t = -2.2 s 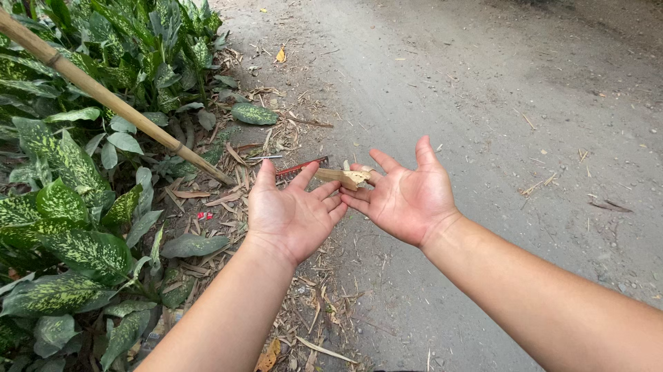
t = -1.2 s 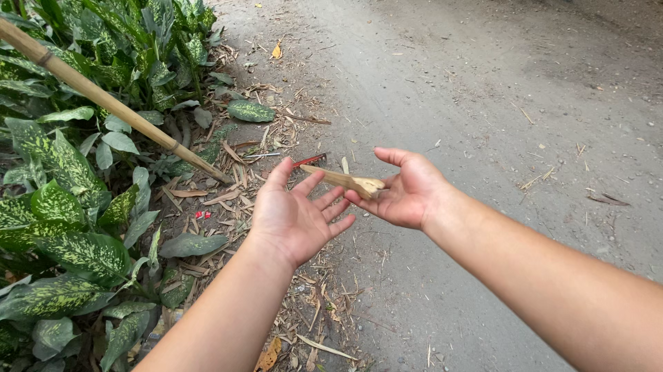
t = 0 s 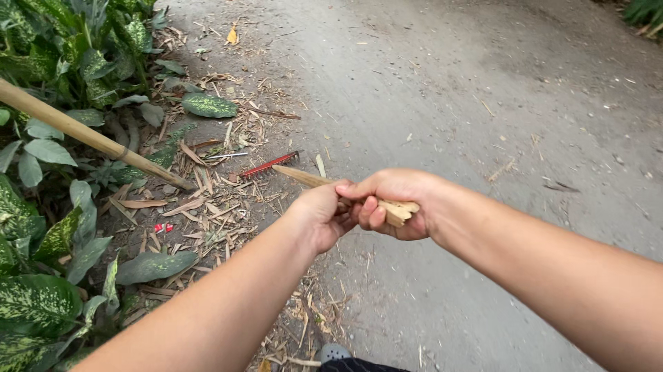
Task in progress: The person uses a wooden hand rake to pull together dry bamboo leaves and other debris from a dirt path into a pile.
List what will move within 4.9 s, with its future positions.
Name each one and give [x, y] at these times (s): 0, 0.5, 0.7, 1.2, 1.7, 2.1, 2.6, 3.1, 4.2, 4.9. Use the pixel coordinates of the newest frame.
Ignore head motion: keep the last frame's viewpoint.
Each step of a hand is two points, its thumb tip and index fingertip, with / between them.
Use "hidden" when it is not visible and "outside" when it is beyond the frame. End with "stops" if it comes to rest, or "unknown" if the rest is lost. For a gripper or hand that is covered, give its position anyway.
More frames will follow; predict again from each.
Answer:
wooden-handled rake with red head: [313, 181] [285, 165] [266, 154] [252, 139] [249, 161] [262, 182] [276, 181] [263, 144] [268, 197] [291, 203]
pile of dry bamboo leaves: [220, 212] [220, 212] [220, 212] [220, 212] [220, 212] [202, 205] [203, 228] [252, 267] [189, 214] [193, 236]
left hand: [352, 185]/[356, 189] [322, 168]/[326, 174] [306, 159]/[308, 163] [285, 143]/[291, 153] [296, 164]/[309, 177] [316, 181]/[330, 193] [336, 179]/[346, 188] [320, 145]/[327, 158] [363, 188]/[372, 200] [381, 189]/[388, 201]
right hand: [340, 187]/[351, 201] [312, 173]/[321, 189] [296, 160]/[307, 174] [281, 140]/[281, 155] [299, 165]/[295, 176] [311, 184]/[318, 200] [334, 208]/[342, 207] [318, 168]/[325, 169] [368, 199]/[371, 206] [399, 213]/[409, 221]

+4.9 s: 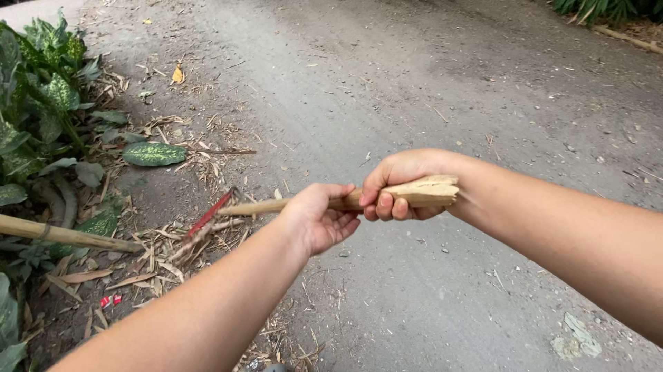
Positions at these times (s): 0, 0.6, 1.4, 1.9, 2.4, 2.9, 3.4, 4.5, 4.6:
wooden-handled rake with red head: [271, 207] [267, 156] [268, 168] [273, 202] [284, 174] [264, 181] [267, 189] [256, 184] [253, 179]
pile of dry bamboo leaves: [186, 246] [240, 300] [228, 169] [186, 239] [202, 222] [224, 202] [220, 207] [206, 215] [206, 211]
left hand: [349, 186]/[357, 196] [320, 157]/[327, 164] [320, 173]/[331, 185] [342, 190]/[353, 205] [348, 165]/[355, 176] [309, 183]/[319, 191] [316, 193]/[323, 207] [312, 174]/[319, 182] [306, 171]/[313, 181]
right hand: [364, 202]/[372, 207] [325, 170]/[329, 171] [319, 176]/[325, 181] [342, 209]/[346, 211] [350, 186]/[355, 186] [306, 191]/[308, 200] [311, 199]/[318, 204] [306, 195]/[316, 195] [298, 195]/[311, 194]

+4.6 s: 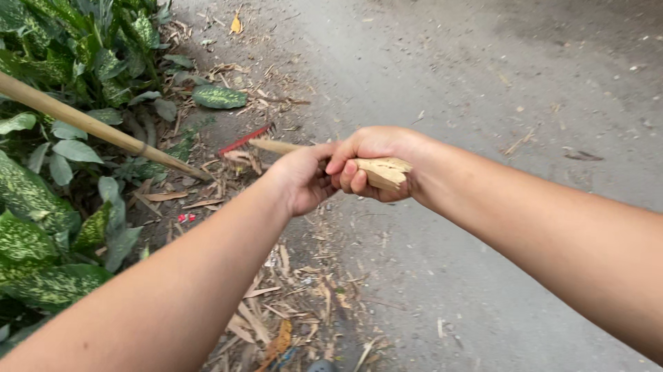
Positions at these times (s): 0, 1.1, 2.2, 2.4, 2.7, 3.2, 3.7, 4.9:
wooden-handled rake with red head: [284, 148] [280, 177] [321, 156] [327, 151] [333, 154] [339, 170] [335, 193] [314, 151]
pile of dry bamboo leaves: [236, 176] [233, 194] [281, 312] [281, 312] [292, 165] [288, 181] [269, 216] [287, 262]
left hand: [339, 143]/[345, 154] [334, 182]/[340, 198] [377, 156]/[384, 168] [377, 155]/[385, 167] [376, 166]/[386, 174] [392, 181]/[399, 194] [411, 181]/[422, 188] [353, 161]/[361, 169]
right hand: [330, 168]/[343, 168] [324, 194]/[335, 200] [372, 184]/[381, 185] [368, 184]/[374, 184] [377, 172]/[386, 180] [388, 189]/[395, 198] [418, 197]/[425, 208] [352, 172]/[360, 178]

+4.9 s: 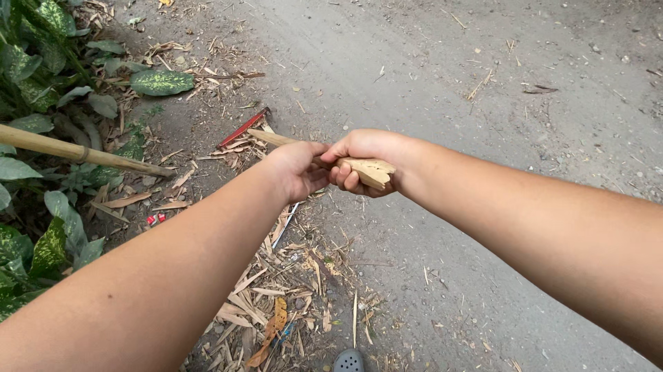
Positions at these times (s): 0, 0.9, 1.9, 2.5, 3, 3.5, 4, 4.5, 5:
wooden-handled rake with red head: [280, 141] [300, 191] [214, 170] [226, 175] [243, 203] [260, 222] [228, 194] [229, 168] [238, 194]
pile of dry bamboo leaves: [267, 263] [232, 223] [255, 262] [255, 262] [223, 224] [227, 252] [247, 280] stops
left hand: [324, 146]/[334, 154] [362, 177]/[372, 185] [266, 160]/[273, 170] [267, 175]/[276, 182] [293, 201]/[307, 212] [323, 194]/[335, 199] [286, 177]/[291, 187] [263, 170]/[275, 179] [287, 181]/[293, 189]
right hand: [323, 159]/[333, 164] [362, 209]/[375, 212] [265, 189]/[273, 189] [270, 183]/[273, 188] [291, 209]/[302, 217] [327, 225]/[335, 223] [287, 210]/[297, 207] [266, 179]/[272, 183] [291, 208]/[299, 207]

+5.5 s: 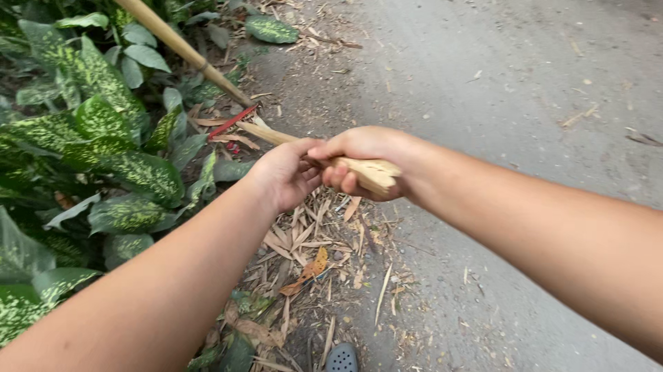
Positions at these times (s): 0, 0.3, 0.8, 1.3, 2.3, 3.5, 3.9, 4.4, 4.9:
wooden-handled rake with red head: [280, 138] [271, 149] [277, 162] [296, 191] [286, 180] [324, 256] [296, 214] [277, 206] [297, 257]
pile of dry bamboo leaves: [306, 222] [306, 222] [306, 222] [276, 210] [312, 180] [295, 247] [335, 183] [322, 183] [304, 232]
left hand: [317, 142]/[325, 149] [307, 155]/[316, 167] [328, 165]/[336, 179] [345, 181]/[356, 187] [323, 183]/[334, 196] [398, 222]/[401, 231] [354, 195]/[364, 206] [330, 212]/[337, 219] [381, 246]/[389, 255]
right hand: [317, 154]/[325, 164] [311, 163]/[315, 173] [326, 178]/[333, 182] [347, 208]/[355, 219] [322, 199]/[324, 206] [415, 287]/[434, 291] [356, 249]/[369, 249] [327, 235]/[335, 242] [386, 281]/[402, 296]

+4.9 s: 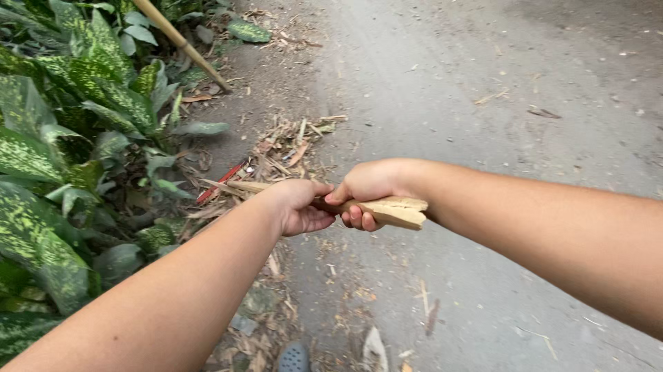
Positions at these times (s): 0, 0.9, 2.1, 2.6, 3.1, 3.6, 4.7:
wooden-handled rake with red head: [257, 188] [289, 163] [303, 137] [319, 188] [327, 172] [317, 95] [329, 167]
pile of dry bamboo leaves: [264, 170] [272, 172] [277, 144] [244, 214] [250, 210] [285, 189] [243, 199]
small red wrapper: [249, 168] hidden [299, 115] [308, 174] stops
left hand: [329, 187]/[337, 196] [349, 153]/[354, 162] [342, 151]/[352, 166] [395, 182]/[404, 196] [396, 163]/[405, 176] [360, 108]/[370, 111] [389, 172]/[397, 186]
right hand: [327, 201]/[339, 211] [354, 183]/[364, 186] [341, 162]/[343, 164] [376, 208]/[386, 210] [389, 193]/[401, 191] [345, 118]/[347, 115] [373, 192]/[383, 190]

